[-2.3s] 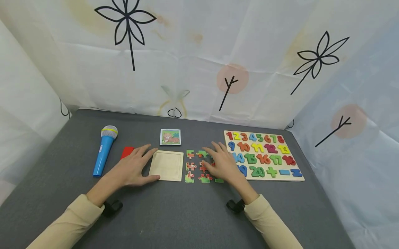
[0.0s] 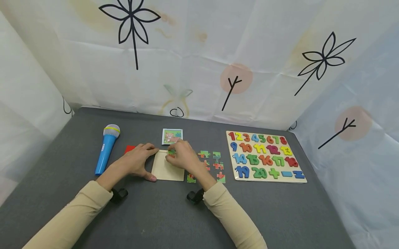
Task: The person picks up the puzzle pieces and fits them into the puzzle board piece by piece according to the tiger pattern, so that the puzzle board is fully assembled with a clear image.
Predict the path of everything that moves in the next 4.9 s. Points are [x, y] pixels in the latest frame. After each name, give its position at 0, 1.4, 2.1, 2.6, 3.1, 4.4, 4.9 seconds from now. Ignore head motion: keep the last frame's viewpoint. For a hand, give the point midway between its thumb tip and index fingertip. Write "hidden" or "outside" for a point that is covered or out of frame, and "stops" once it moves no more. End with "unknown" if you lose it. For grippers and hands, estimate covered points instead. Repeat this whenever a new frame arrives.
green and orange corner jigsaw piece: [172, 151] [162, 155] stops
right hand: [165, 154] [158, 157] [158, 156] [164, 152] [179, 149] [198, 154] [198, 154]

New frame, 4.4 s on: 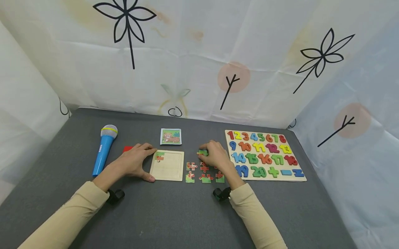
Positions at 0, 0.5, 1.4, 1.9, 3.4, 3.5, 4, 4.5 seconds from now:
green edge jigsaw piece: [203, 153] [202, 153] [190, 149] [175, 151] [168, 155] stops
right hand: [197, 153] [197, 154] [184, 150] [169, 152] [162, 156] stops

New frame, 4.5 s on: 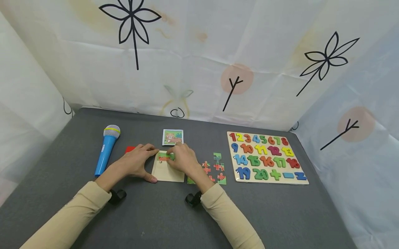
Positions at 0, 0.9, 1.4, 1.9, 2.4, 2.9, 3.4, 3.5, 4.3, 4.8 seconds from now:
green corner jigsaw piece with tree: [217, 156] [217, 156] [217, 156] [217, 156] [218, 156] [217, 156] [217, 155] [217, 155] [205, 153] [190, 152]
right hand: [165, 158] [171, 153] [196, 149] [211, 152] [213, 156] [212, 156] [212, 156] [212, 156] [200, 154] [184, 154]

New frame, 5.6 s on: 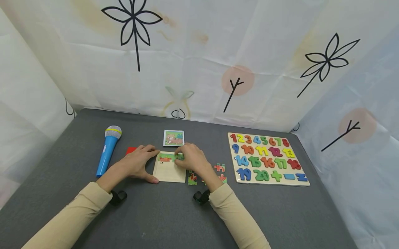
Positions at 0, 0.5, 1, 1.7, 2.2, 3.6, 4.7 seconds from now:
right hand: [173, 159] [174, 159] [174, 159] [174, 161] [174, 161] [186, 165] [187, 170]

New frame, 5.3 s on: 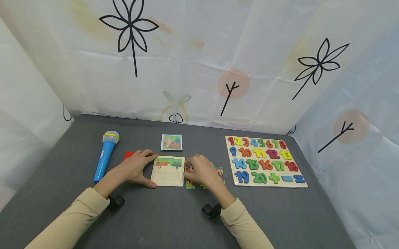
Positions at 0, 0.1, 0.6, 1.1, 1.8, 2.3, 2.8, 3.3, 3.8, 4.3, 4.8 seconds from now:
jigsaw piece with tiger face: [189, 169] [188, 169] [177, 168] [165, 168] [162, 170] stops
right hand: [183, 170] [182, 170] [172, 171] [160, 173] [156, 173] [154, 171] [160, 172] [160, 171] [159, 171] [164, 168] [179, 167]

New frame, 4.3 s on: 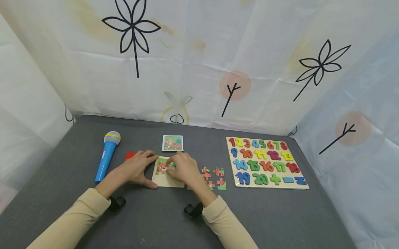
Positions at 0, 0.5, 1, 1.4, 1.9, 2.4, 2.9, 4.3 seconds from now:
orange jigsaw piece with tiger body: [206, 173] [206, 173] [206, 173] [206, 172] [206, 171] [204, 169] [194, 167] [168, 169]
right hand: [165, 169] [180, 168] [196, 171] [200, 174] [199, 174] [197, 172] [187, 170] [163, 171]

